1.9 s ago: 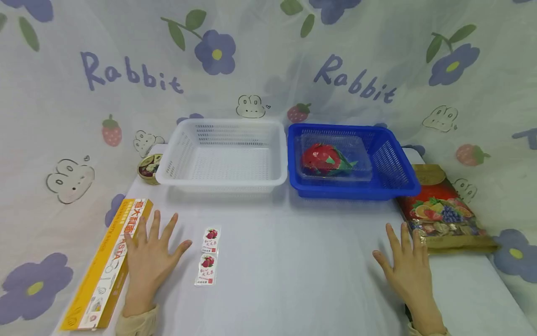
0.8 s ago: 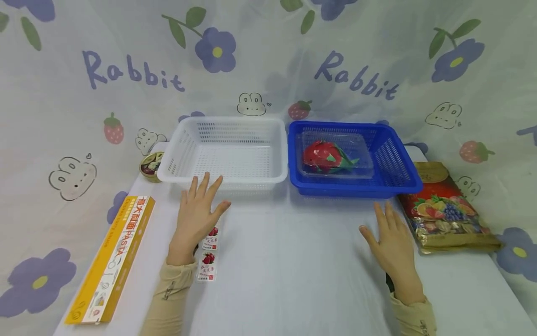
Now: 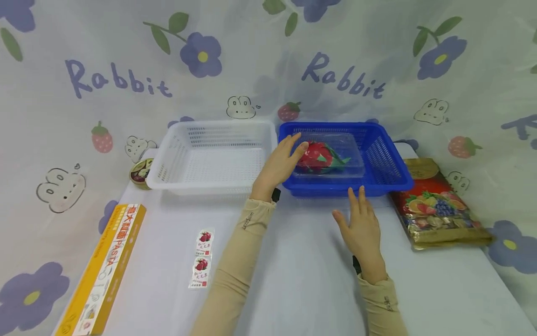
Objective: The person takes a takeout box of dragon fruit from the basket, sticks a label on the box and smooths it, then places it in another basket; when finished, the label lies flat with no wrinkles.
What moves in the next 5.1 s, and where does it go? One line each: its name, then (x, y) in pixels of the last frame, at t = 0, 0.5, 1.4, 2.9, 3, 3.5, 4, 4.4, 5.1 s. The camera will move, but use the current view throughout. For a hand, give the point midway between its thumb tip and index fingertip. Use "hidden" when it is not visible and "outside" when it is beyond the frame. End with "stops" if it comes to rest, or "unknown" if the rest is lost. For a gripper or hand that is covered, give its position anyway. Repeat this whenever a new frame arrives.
clear takeout box of dragon fruit: (327, 155) (327, 155) (336, 154) (350, 150) (350, 150) (346, 153) (336, 144) (326, 148) (301, 172)
left hand: (300, 136) (304, 141) (315, 155) (325, 142) (327, 141) (322, 140) (311, 138) (298, 152) (266, 190)
right hand: (340, 201) (342, 194) (343, 192) (341, 192) (340, 193) (341, 193) (343, 191) (364, 179) (354, 174)

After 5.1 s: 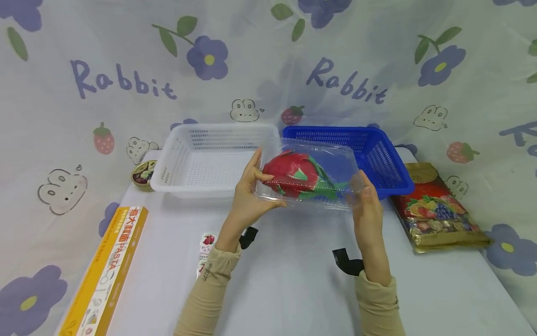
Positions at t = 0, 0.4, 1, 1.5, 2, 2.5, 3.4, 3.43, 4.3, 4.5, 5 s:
clear takeout box of dragon fruit: (308, 175) (289, 204) (280, 226) (276, 235) stops
dragon fruit sticker backing sheet: (205, 254) (205, 254) (205, 254) (205, 254) (205, 254) (205, 254) (207, 254) (205, 253) (221, 255) (234, 256) (251, 249)
dragon fruit label: (201, 269) (201, 269) (201, 269) (201, 269) (201, 269) hidden hidden hidden (221, 275) (232, 276) (254, 270)
left hand: (274, 192) (258, 236) (253, 253) (251, 258) (253, 253) (203, 230) (198, 256) (197, 255) (211, 251) (225, 252) (244, 248)
right hand: (362, 176) (339, 183) (322, 208) (309, 219) (308, 218) (310, 219) (310, 219) (310, 219) (315, 214) (306, 214) (252, 258)

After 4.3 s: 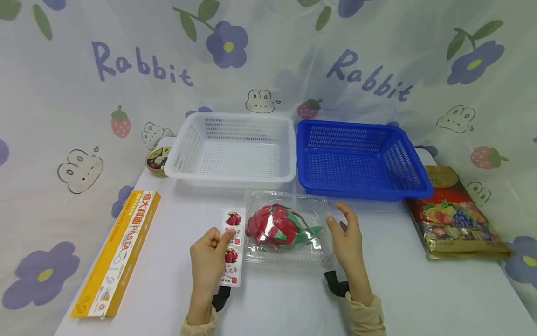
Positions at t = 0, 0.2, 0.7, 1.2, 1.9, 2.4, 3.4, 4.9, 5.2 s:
dragon fruit sticker backing sheet: (232, 247) (244, 250) (262, 244) (266, 237) (261, 233) (238, 230) (224, 249) stops
dragon fruit label: (231, 266) (242, 268) (264, 264) (272, 253) (271, 258) (282, 253) (286, 223) (283, 226) (283, 226)
left hand: (222, 242) (236, 244) (255, 242) (261, 244) (254, 233) (226, 222) (211, 224) (284, 250) (278, 237)
right hand: (328, 212) (319, 212) (263, 253) (270, 247) (271, 253) (283, 244) (287, 220) (281, 221) (282, 225)

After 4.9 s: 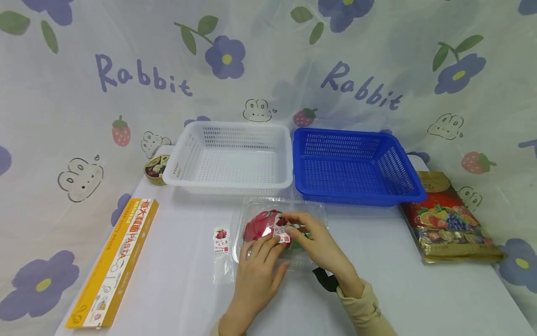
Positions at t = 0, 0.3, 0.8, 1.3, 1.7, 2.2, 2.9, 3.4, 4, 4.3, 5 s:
clear takeout box of dragon fruit: (282, 233) (282, 233) (282, 233) (282, 233) (282, 233) (279, 239) (270, 231) (251, 227) (233, 189) (225, 165) (241, 152)
dragon fruit label: (281, 230) (280, 230) (283, 232) (282, 232) (282, 231) (279, 233) (268, 221) (246, 212) (221, 177) (216, 155) (239, 141)
left hand: (282, 254) (276, 241) (276, 232) (271, 226) (255, 229) (251, 239) (246, 259) (219, 248) (191, 209) (189, 184) (216, 145)
right hand: (279, 225) (279, 228) (284, 237) (284, 228) (309, 231) (310, 237) (304, 231) (292, 218) (288, 188) (271, 192) (270, 193)

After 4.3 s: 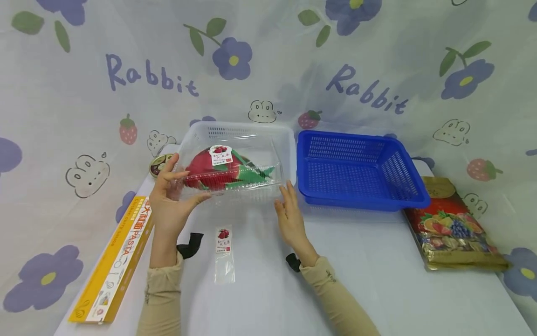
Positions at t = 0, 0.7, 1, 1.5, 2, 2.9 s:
clear takeout box of dragon fruit: (230, 165) (244, 152) (248, 147) (252, 150) (250, 154) (252, 159)
dragon fruit label: (221, 155) (243, 142) (246, 135) (250, 136) (246, 141) (247, 153)
left hand: (193, 183) (221, 145) (223, 138) (225, 144) (222, 148) (219, 166)

